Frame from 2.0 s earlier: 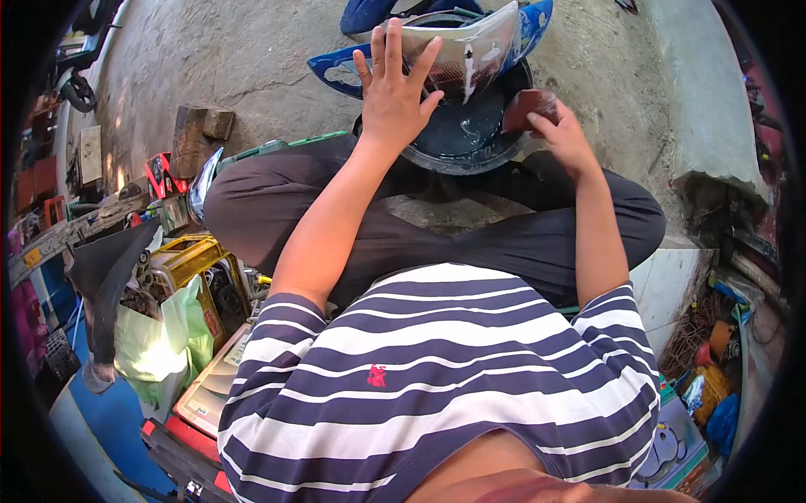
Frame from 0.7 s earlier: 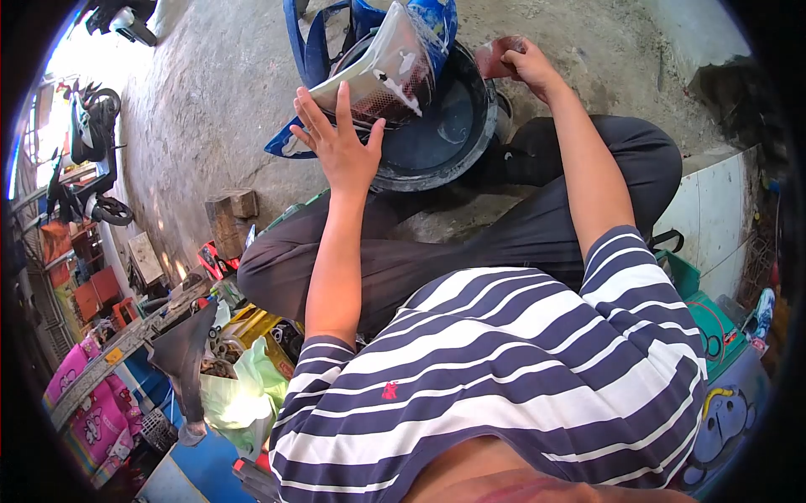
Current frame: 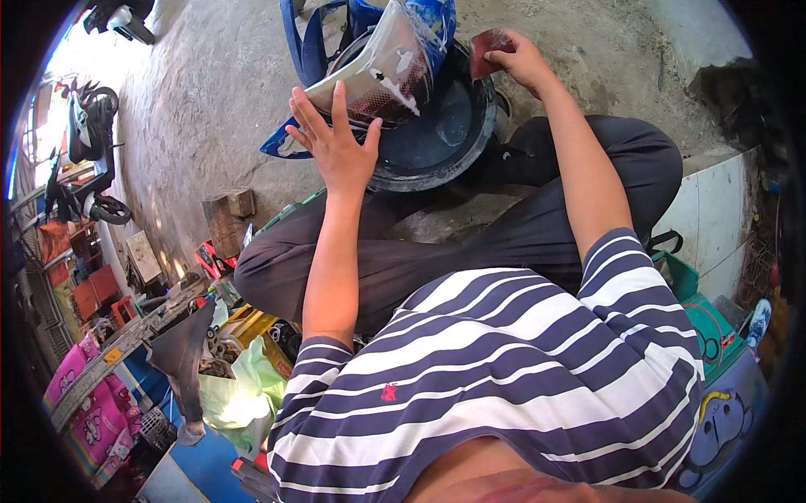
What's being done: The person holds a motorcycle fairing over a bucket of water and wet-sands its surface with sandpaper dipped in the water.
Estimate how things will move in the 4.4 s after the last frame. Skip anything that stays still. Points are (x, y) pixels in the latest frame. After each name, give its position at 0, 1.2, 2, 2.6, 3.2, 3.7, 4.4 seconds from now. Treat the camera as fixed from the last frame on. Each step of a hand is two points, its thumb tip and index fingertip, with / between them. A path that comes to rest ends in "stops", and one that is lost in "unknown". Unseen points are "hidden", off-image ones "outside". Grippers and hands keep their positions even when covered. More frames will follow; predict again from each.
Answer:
blue and silver motorcycle fairing: hidden hidden (381, 72) (380, 72) (377, 76) (369, 91) (358, 94)
reddish-brown sandpaper piece: (487, 53) (492, 64) (487, 63) (486, 64) (482, 65) (470, 72) (470, 72)
right hand: (488, 54)/(484, 39) (486, 57)/(495, 47) (483, 58)/(486, 43) (486, 54)/(491, 34) (491, 48)/(498, 42) (449, 138)/(447, 135) (417, 135)/(415, 148)

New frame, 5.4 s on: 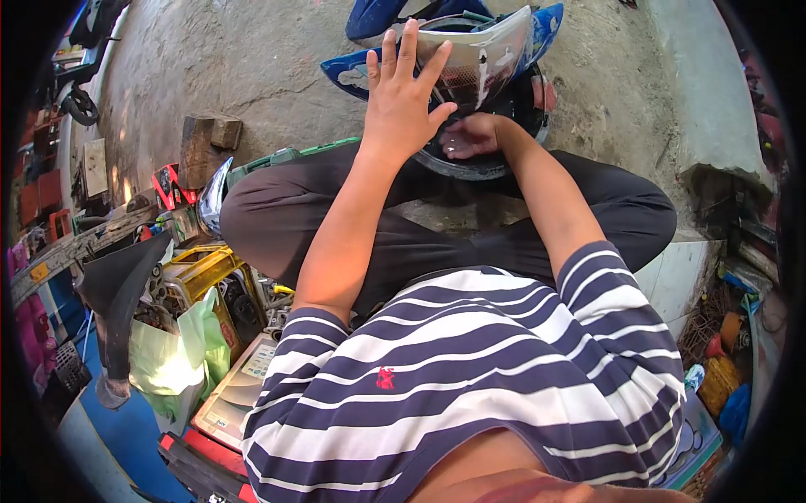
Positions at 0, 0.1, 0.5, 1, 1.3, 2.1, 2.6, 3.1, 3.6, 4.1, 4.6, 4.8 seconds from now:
right hand: (446, 129)/(441, 142) (444, 128)/(438, 142) (505, 52)/(487, 64) (530, 34)/(521, 31) (489, 79)/(504, 36) (480, 140)/(488, 132) (468, 136)/(469, 138) (485, 100)/(481, 115) (531, 8)/outside (498, 117)/(500, 69) (496, 126)/(496, 122) (476, 137)/(478, 140)

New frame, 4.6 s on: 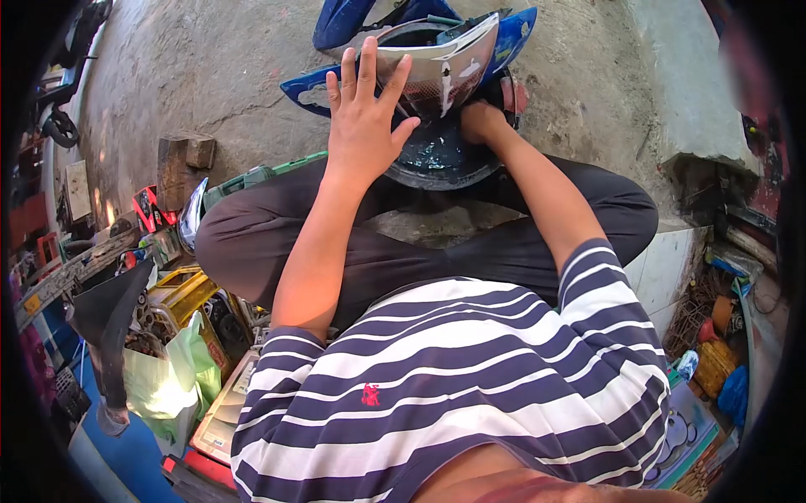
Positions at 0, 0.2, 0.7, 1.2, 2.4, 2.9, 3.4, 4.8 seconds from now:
right hand: (467, 131)/(468, 126) (449, 143)/(451, 145) (473, 59)/(459, 70) (514, 16)/(513, 5) (434, 140)/(433, 151) (485, 28)/(474, 31) (474, 120)/(469, 119) (487, 96)/(484, 97)

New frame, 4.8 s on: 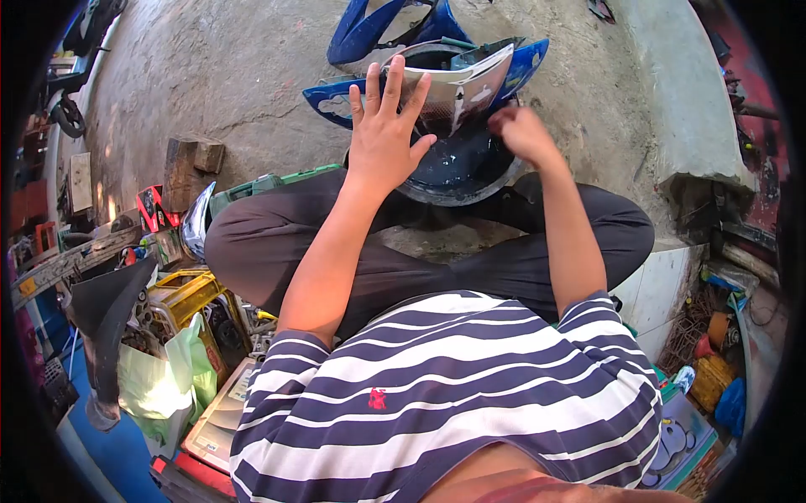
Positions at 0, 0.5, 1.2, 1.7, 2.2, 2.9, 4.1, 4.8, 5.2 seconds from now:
right hand: (495, 117)/(491, 118) (450, 151)/(447, 157) (509, 44)/(498, 45) (465, 150)/(469, 148) (450, 141)/(446, 160) (502, 66)/(499, 78) (505, 58)/(493, 51) (438, 171)/(443, 167) (488, 97)/(471, 105)

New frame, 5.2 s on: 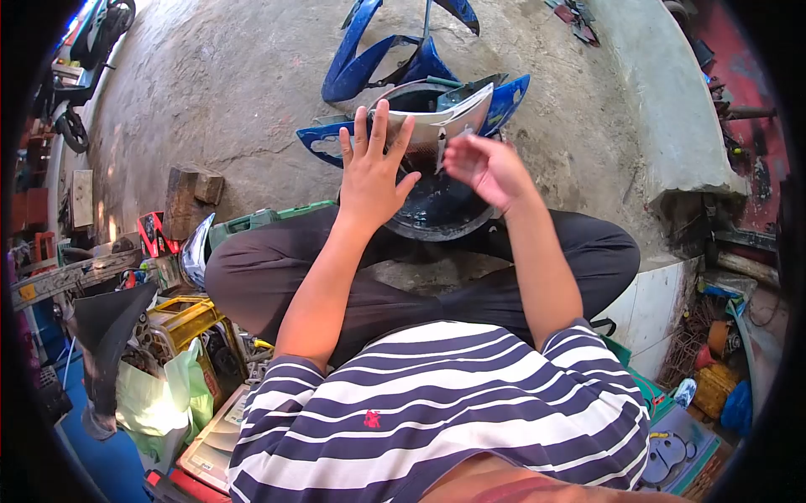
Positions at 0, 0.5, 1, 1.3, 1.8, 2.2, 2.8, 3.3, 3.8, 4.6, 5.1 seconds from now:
right hand: (468, 135)/(452, 144) (491, 78)/(474, 82) (458, 169)/(458, 170) (434, 197)/(437, 199) (467, 119)/(459, 136) (497, 92)/(490, 93) (436, 197)/(444, 195) (470, 119)/(454, 127) (504, 88)/(495, 82) (435, 195)/(437, 200) (465, 128)/(452, 136)

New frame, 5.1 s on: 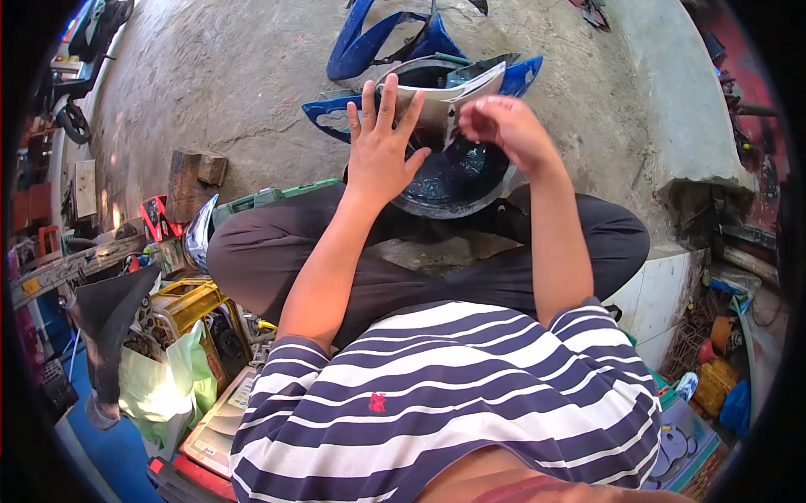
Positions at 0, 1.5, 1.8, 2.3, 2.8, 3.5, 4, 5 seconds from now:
left hand: (424, 151)/(425, 92) (422, 140)/(433, 85) (424, 130)/(433, 76) (427, 126)/(432, 75) (428, 126)/(433, 75) (430, 130)/(431, 77) (423, 130)/(422, 72) (424, 128)/(421, 69)
right hand: (475, 103)/(461, 111) (443, 188)/(444, 186) (431, 174)/(432, 172) (444, 191)/(444, 190) (437, 171)/(427, 173) (432, 158)/(432, 153) (417, 158)/(419, 155) (438, 176)/(436, 182)

